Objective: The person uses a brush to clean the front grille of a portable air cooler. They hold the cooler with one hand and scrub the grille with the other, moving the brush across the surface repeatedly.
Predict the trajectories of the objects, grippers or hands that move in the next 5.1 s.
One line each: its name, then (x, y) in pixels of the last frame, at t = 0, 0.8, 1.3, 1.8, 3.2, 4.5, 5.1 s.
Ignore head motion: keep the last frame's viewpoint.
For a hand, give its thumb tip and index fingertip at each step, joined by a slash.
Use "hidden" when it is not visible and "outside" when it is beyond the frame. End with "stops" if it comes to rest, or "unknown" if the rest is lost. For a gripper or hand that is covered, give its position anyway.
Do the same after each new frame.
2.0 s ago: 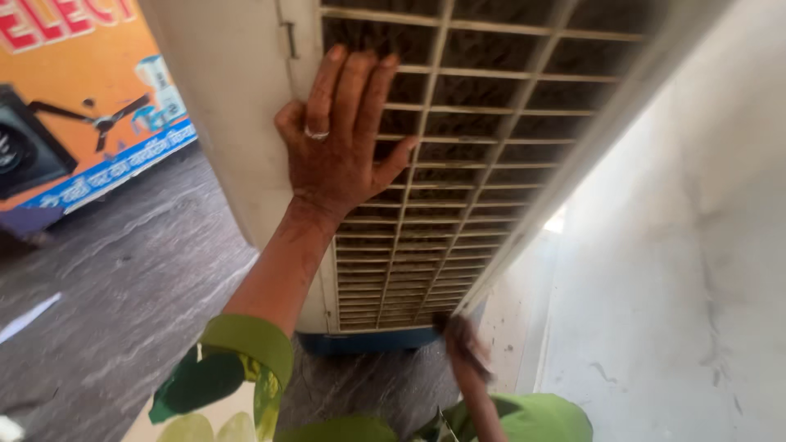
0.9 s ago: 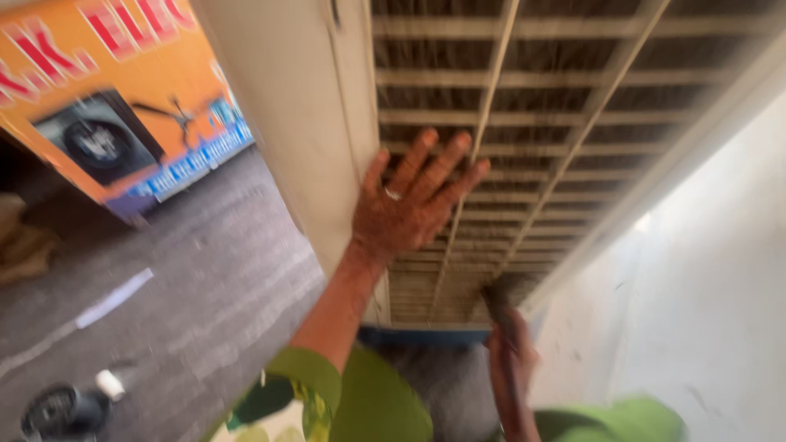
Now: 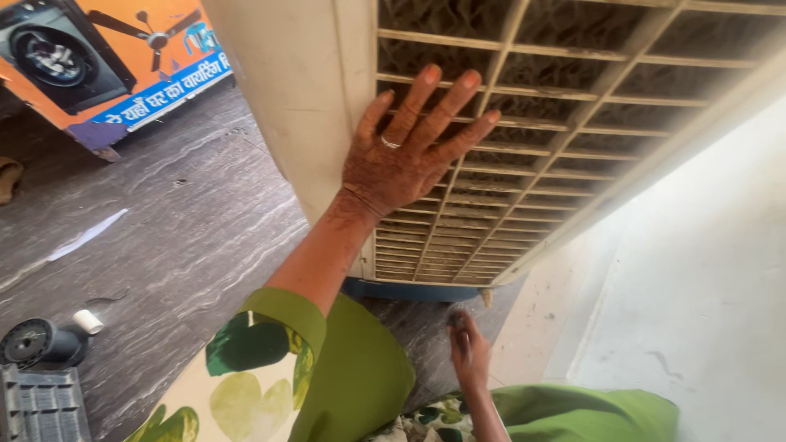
paintbrush with dark red handle: (462, 334) (541, 333) (426, 309) (395, 306) (540, 329) (463, 318) (557, 323)
left hand: (438, 132)/(480, 122) (425, 119)/(484, 114) (422, 125)/(483, 113) (426, 123)/(481, 121) (430, 132)/(482, 124) (449, 137)/(491, 127) (449, 137)/(498, 121)
right hand: (447, 317)/(454, 301) (555, 308)/(546, 296) (415, 284)/(415, 274) (390, 271)/(392, 265) (531, 295)/(523, 296) (471, 284)/(477, 278) (564, 297)/(558, 296)

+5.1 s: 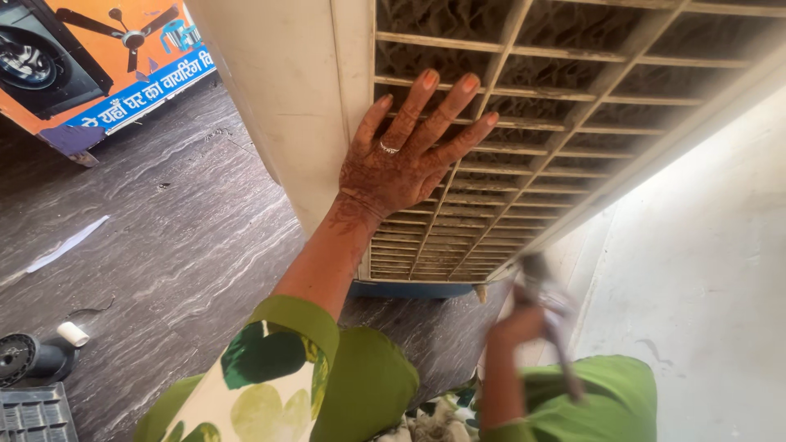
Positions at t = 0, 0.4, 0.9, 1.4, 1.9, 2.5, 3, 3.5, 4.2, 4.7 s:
paintbrush with dark red handle: (548, 317) (423, 312) (459, 275) (659, 278) (593, 248) (482, 223) (404, 251) (599, 237) (748, 223) (556, 270)
left hand: (438, 136)/(486, 119) (444, 133)/(494, 115) (433, 171)/(484, 120) (372, 152)/(425, 88) (354, 133)/(421, 68) (397, 110)/(417, 42) (400, 92)/(427, 48) (403, 102)/(436, 65) (408, 110)/(435, 59) (411, 117)/(433, 50)
right hand: (553, 291)/(548, 290) (429, 276)/(417, 287) (438, 255)/(466, 228) (651, 240)/(681, 225) (614, 247)/(595, 197) (461, 220)/(478, 192) (383, 226)/(399, 196) (608, 204)/(626, 183) (736, 152)/outside (545, 244)/(547, 229)

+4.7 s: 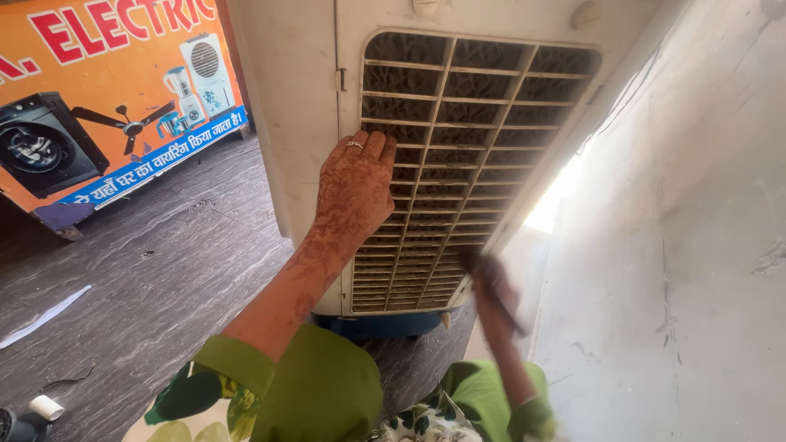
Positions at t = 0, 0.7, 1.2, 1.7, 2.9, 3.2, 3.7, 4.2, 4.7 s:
paintbrush with dark red handle: (491, 285) (571, 255) (559, 255) (576, 244) (658, 259) (502, 319) (545, 242) (559, 218) (477, 300)
left hand: (376, 181)/(387, 142) (384, 179)/(388, 141) (398, 178)/(391, 139) (393, 176)/(387, 138) (395, 178)/(388, 140) stops
right hand: (481, 266)/(481, 256) (562, 245)/(575, 240) (542, 228)/(540, 218) (557, 219)/(548, 208) (623, 225)/(611, 212) (496, 288)/(505, 284) (546, 205)/(538, 198) (546, 182)/(544, 175) (469, 280)/(479, 274)

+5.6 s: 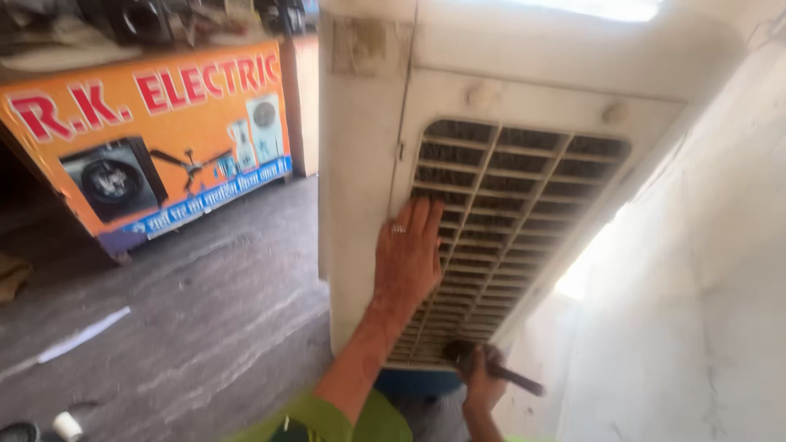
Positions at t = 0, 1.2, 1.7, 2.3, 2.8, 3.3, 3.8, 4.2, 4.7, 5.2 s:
paintbrush with dark red handle: (489, 366) (541, 250) (473, 285) (412, 347) (454, 291) (452, 295) (523, 296) (562, 268) (535, 285) (467, 270)
left hand: (436, 240)/(436, 200) (402, 208)/(417, 168) (404, 180)/(442, 137) (407, 183)/(439, 137) (402, 174)/(437, 133) (421, 180)/(434, 135) (410, 178)/(433, 138) (407, 166)/(440, 128) (407, 160)/(442, 122) (408, 174)/(435, 137)
right hand: (479, 330)/(487, 330) (504, 214)/(528, 197) (446, 257)/(456, 242) (406, 346)/(407, 320) (433, 273)/(448, 260) (440, 269)/(449, 254) (480, 260)/(490, 246) (531, 234)/(531, 223) (513, 258)/(520, 244) (450, 255)/(451, 241)

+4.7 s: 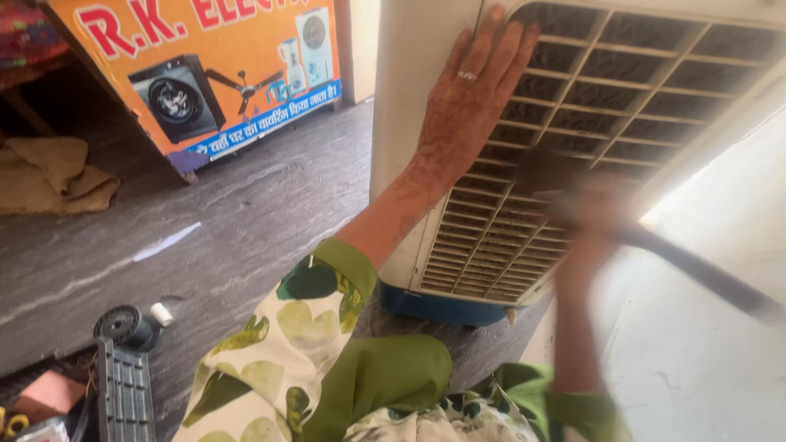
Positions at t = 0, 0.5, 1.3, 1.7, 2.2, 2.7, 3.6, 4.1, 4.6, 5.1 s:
paintbrush with dark red handle: (620, 227) (540, 206) (569, 204) (578, 210) (484, 239) (650, 187) (527, 255) (656, 199) (712, 166) (690, 194)
left hand: (485, 73)/(538, 20) (484, 91)/(526, 41) (474, 97)/(515, 46) (476, 93)/(521, 41) (489, 82)/(519, 41) (493, 77)/(519, 44) (483, 77)/(518, 40) (478, 75)/(514, 37) (477, 69)/(515, 28) (478, 76)/(515, 35)
right hand: (598, 195)/(608, 180) (522, 189)/(524, 173) (544, 182)/(548, 167) (541, 189)/(546, 175) (468, 224)/(476, 212) (595, 150)/(611, 132) (522, 224)/(533, 204) (612, 164)/(635, 147) (645, 144)/(669, 116) (674, 119)/(699, 96)

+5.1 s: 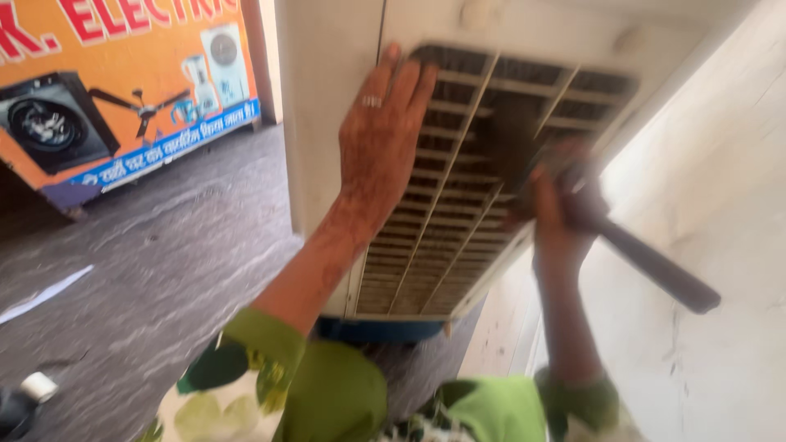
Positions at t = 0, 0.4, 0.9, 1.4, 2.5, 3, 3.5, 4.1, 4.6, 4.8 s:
paintbrush with dark red handle: (585, 211) (596, 179) (613, 174) (522, 184) (596, 106) (505, 206) (547, 179) (545, 145) (537, 148) (548, 166)
left hand: (394, 107)/(425, 69) (396, 114)/(423, 74) (398, 114)/(420, 72) (383, 122)/(422, 76) (370, 151)/(396, 73) (361, 153)/(399, 68) (362, 155)/(397, 76) (367, 166)/(397, 66) (361, 158)/(396, 62) (364, 158)/(399, 62)
right hand: (566, 146)/(582, 126) (560, 136)/(565, 119) (578, 139)/(568, 134) (492, 152)/(503, 129) (524, 87)/(531, 62) (454, 181)/(463, 151) (487, 150)/(498, 140) (463, 141)/(467, 112) (482, 137)/(484, 114) (477, 155)/(479, 127)

